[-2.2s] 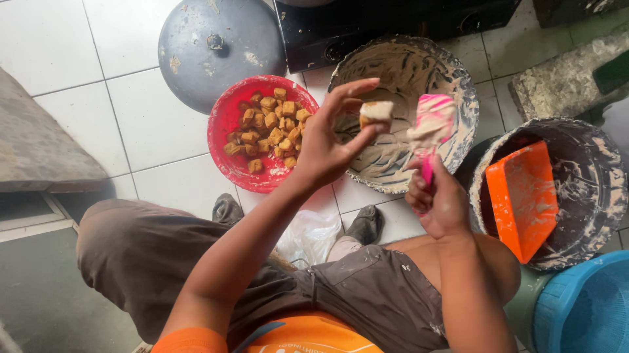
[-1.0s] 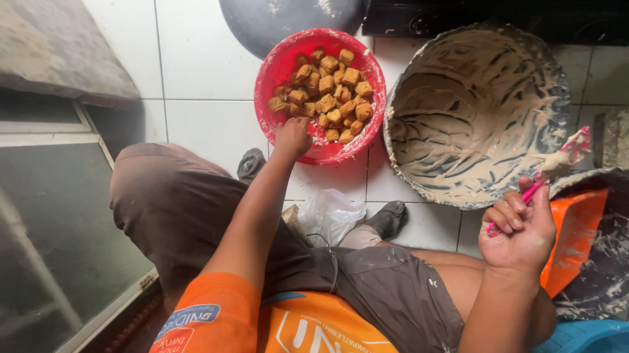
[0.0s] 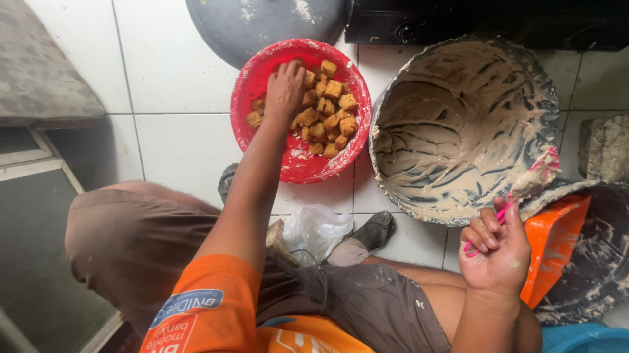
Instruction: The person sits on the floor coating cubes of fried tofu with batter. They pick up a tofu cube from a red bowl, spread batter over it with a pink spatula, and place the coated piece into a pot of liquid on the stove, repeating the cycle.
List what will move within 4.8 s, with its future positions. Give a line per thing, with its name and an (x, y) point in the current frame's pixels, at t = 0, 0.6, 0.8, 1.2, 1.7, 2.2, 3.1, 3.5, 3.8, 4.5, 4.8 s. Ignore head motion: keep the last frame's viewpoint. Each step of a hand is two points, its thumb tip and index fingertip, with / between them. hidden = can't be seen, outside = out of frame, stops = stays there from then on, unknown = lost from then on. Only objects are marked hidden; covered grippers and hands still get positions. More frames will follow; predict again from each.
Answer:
pink spatula: (517, 196) (514, 208) (514, 203) (495, 191) (515, 213) (495, 212) (495, 234) (516, 205) (521, 200) (407, 147) (382, 137)
fried tofu cube: hidden hidden hidden (430, 178) (438, 222) (456, 194) (456, 192) (365, 104) hidden hidden hidden
left hand: (300, 84)/(303, 71) (299, 92)/(306, 63) (304, 87)/(309, 68) (411, 183)/(419, 162) (439, 213)/(443, 206) (465, 197)/(453, 184) (462, 210)/(465, 178) (385, 94)/(382, 88) outside (271, 140)/(273, 120) (260, 137)/(262, 124)
right hand: (518, 207)/(499, 203) (515, 218)/(495, 213) (513, 217)/(494, 212) (457, 206)/(462, 199) (465, 227)/(462, 222) (498, 234)/(458, 226) (488, 240)/(496, 242) (511, 225)/(499, 220) (520, 219)/(486, 213) (406, 159)/(406, 149) (383, 138)/(381, 130)

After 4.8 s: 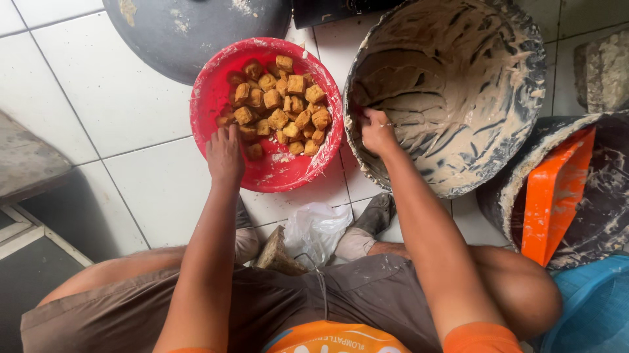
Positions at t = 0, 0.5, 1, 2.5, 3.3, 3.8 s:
pink spatula: (360, 115) (387, 94) (490, 170) (482, 192) (508, 172) (524, 167)
fried tofu cube: hidden hidden (432, 189) (420, 163) (339, 58) hidden
left hand: (233, 146)/(233, 132) (255, 135)/(250, 129) (439, 189)/(428, 179) (411, 165)/(433, 124) (342, 72)/(330, 54) (285, 104)/(265, 85)
right hand: (361, 116)/(358, 108) (388, 114)/(379, 106) (454, 192)/(450, 182) (481, 208)/(484, 198) (518, 180)/(487, 189) (533, 177)/(503, 180)

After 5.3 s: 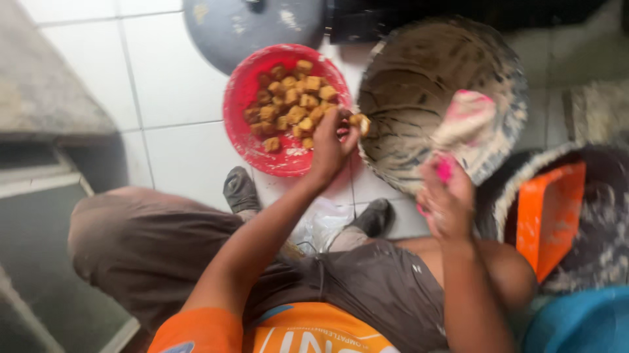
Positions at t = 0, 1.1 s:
pink spatula: (450, 149) (471, 165)
fried tofu cube: (360, 124) (417, 158)
left hand: (353, 125)/(346, 116) (416, 156)/(413, 158)
right hand: (428, 170)/(433, 159) (448, 181)/(435, 185)

